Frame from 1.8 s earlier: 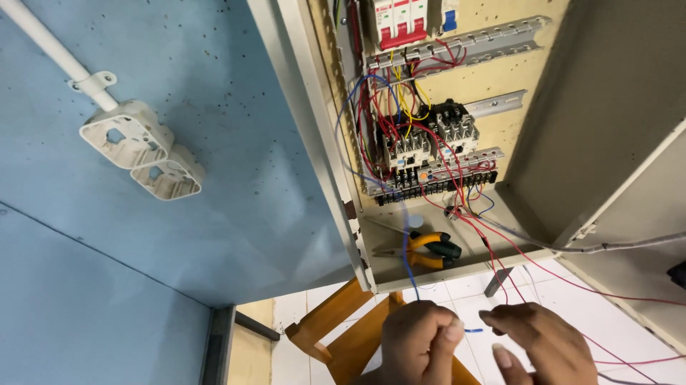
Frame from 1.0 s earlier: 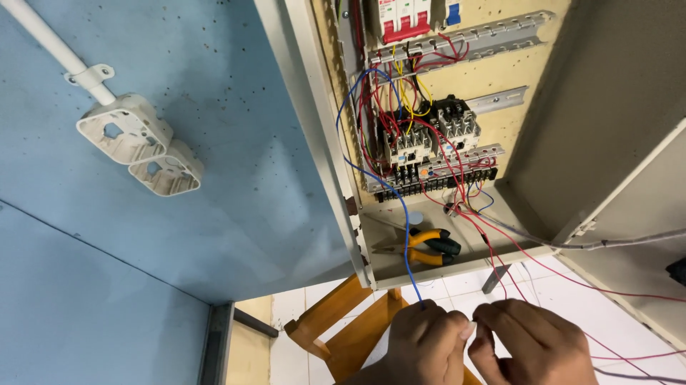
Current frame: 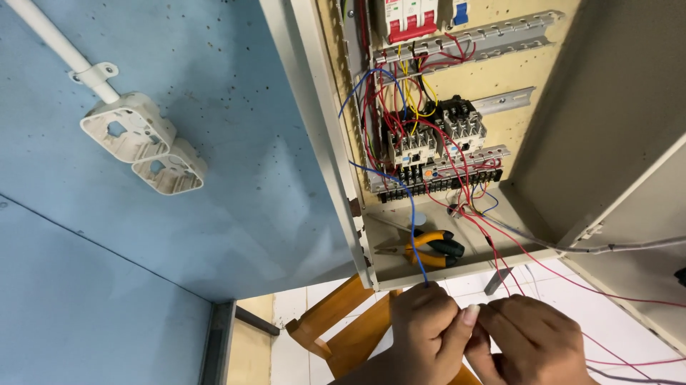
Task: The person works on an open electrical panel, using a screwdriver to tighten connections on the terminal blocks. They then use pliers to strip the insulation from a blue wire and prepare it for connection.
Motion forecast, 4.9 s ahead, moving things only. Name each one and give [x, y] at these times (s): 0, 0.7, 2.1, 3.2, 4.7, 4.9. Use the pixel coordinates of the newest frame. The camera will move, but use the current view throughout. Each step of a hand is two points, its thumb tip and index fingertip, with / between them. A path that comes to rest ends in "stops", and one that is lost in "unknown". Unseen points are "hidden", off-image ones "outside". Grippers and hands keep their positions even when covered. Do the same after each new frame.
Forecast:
blue wire: [413, 207] [427, 205] [401, 204] [398, 204] [435, 204] [388, 211]
left hand: [472, 307]/[436, 335] [476, 318]/[449, 342] [436, 290]/[440, 305] [460, 315]/[457, 323] [488, 325]/[477, 336] [427, 300]/[427, 316]
right hand: [479, 317]/[478, 322] [487, 328]/[497, 342] [422, 260]/[418, 235] [484, 323]/[485, 334] [503, 333]/[509, 350] [556, 312]/[547, 322]

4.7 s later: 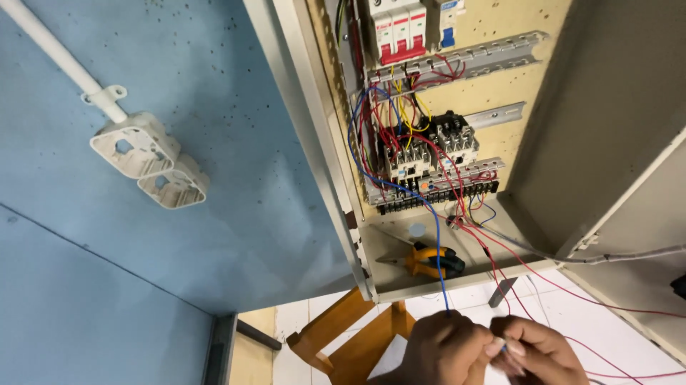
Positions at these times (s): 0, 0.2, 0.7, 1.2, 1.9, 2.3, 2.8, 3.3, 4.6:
blue wire: [436, 218] [389, 227] [428, 214] [454, 208] [442, 214] [440, 214] [441, 216] [455, 215] [395, 216]
left hand: [492, 341]/[482, 352] [430, 316]/[430, 332] [495, 349]/[462, 347] [468, 325]/[460, 341] [482, 327]/[448, 352] [489, 333]/[457, 355] [489, 332]/[444, 358] [488, 317]/[478, 364] [408, 283]/[416, 299]
right hand: [509, 349]/[515, 367] [562, 326]/[553, 337] [494, 357]/[500, 356] [578, 360]/[574, 339] [501, 332]/[497, 339] [523, 334]/[506, 354] [484, 346]/[502, 356] [507, 351]/[506, 375] [417, 272]/[413, 255]

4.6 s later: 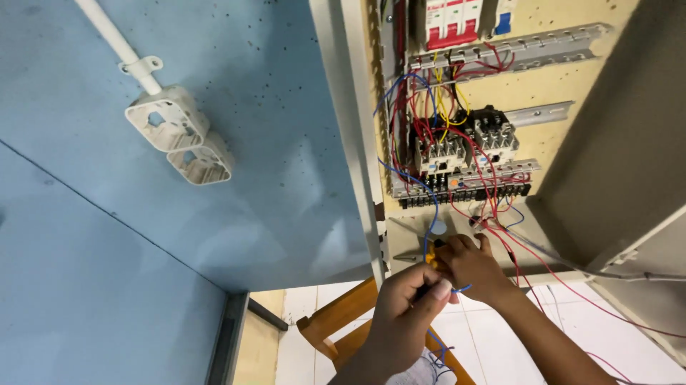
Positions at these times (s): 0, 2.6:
yellow-handled pliers: [436, 257] [512, 367]
left hand: [445, 283]/[451, 300] [474, 324]/[479, 336]
right hand: [441, 270]/[438, 253] [548, 381]/[540, 333]

